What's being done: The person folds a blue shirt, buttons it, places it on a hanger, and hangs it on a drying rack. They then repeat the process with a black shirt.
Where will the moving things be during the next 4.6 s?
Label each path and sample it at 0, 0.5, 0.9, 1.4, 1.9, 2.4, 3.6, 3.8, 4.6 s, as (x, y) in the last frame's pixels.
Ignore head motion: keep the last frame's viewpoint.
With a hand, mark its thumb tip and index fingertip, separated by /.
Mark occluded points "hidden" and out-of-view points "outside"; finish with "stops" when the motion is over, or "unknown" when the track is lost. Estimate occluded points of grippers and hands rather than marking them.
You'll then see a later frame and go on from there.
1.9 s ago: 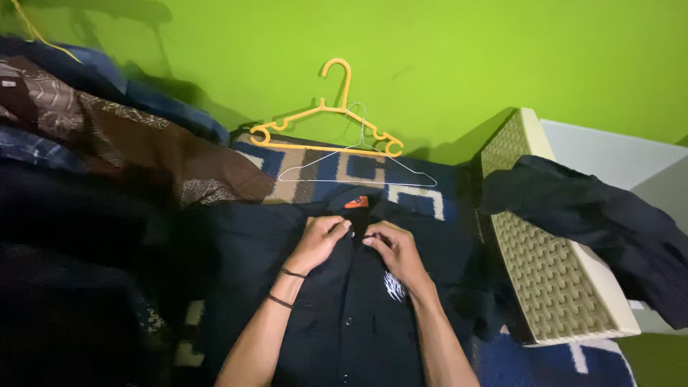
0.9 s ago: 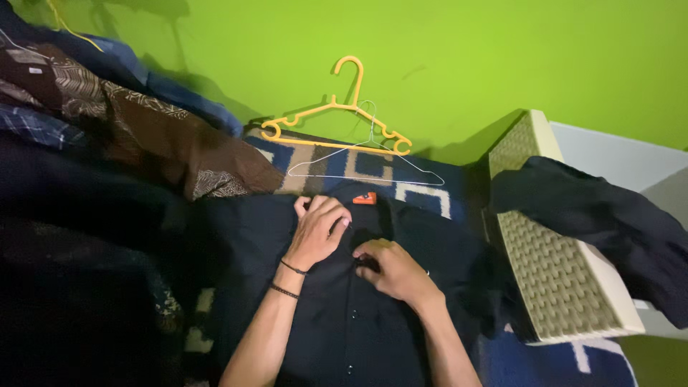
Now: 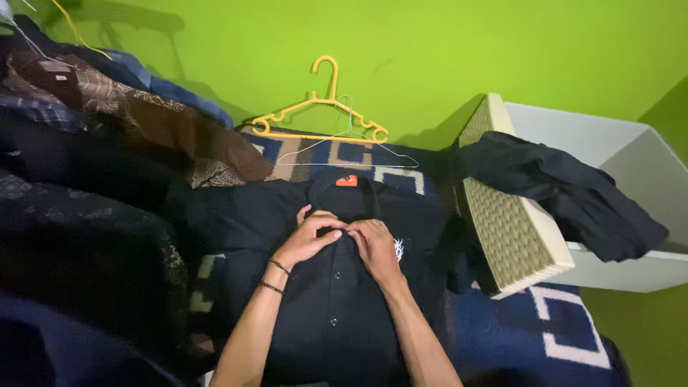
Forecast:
black button-up shirt with white logo: (334, 274) (338, 277) (335, 279) (338, 279) (335, 281) (334, 285) (331, 265) stops
thin wire hanger: (347, 147) (347, 147) (347, 147) (347, 147) (347, 147) (347, 147) (347, 147) (344, 148) (371, 139)
left hand: (340, 235)/(344, 228) (338, 241)/(341, 234) (338, 243)/(342, 238) (341, 242)/(340, 239) (340, 242)/(340, 242) (315, 235)/(312, 239) (303, 196)/(301, 189) stops
right hand: (350, 234)/(351, 228) (351, 236)/(350, 231) (349, 242)/(349, 240) (347, 241)/(348, 237) (345, 243)/(346, 242) (365, 235)/(371, 242) (351, 152)/(364, 138) (346, 141)/(360, 130) (376, 118)/(379, 125)

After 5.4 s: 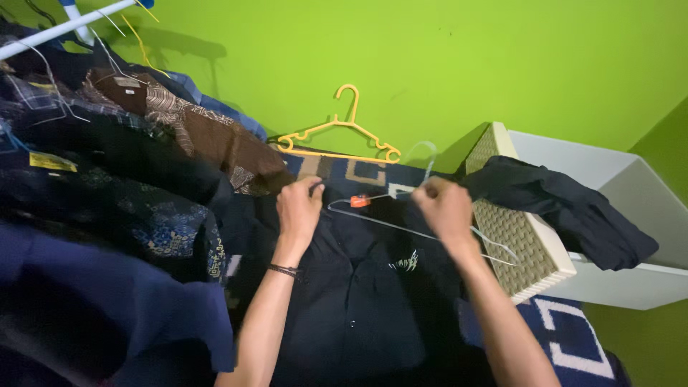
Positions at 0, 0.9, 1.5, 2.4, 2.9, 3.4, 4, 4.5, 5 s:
black button-up shirt with white logo: (353, 285) (345, 287) (352, 283) (354, 282) (353, 280) (354, 279) (348, 267) (347, 266) (352, 283)
thin wire hanger: (419, 210) (376, 209) (353, 201) (345, 179) (352, 183) (355, 186) (369, 182) (363, 188) (363, 192)
left hand: (321, 185)/(319, 178) (337, 192)/(334, 184) (319, 181)/(316, 180) (314, 170)/(309, 170) (330, 175)/(323, 178) (331, 178)/(325, 179) (307, 179)/(300, 182) (305, 187)/(297, 181) (350, 244)/(346, 241)
right hand: (418, 189)/(421, 190) (377, 195)/(375, 199) (407, 223)/(407, 224) (429, 203)/(432, 201) (398, 223)/(396, 210) (380, 187)/(390, 171) (377, 143)/(377, 150) (375, 163)/(382, 155) (360, 246)/(364, 247)

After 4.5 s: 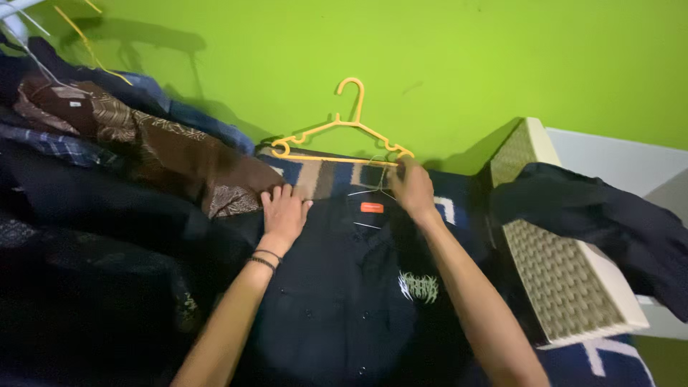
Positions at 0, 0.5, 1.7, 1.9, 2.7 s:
black button-up shirt with white logo: (357, 290) (363, 310) (358, 312) stops
left hand: (311, 201)/(303, 194) (361, 266)/(356, 262) (355, 266)/(358, 266) (354, 268)/(357, 267) (362, 263)/(362, 261)
right hand: (390, 175)/(398, 165) (372, 270)/(376, 270) (367, 275)/(376, 271) (364, 280)/(375, 270) (382, 267)/(382, 270)

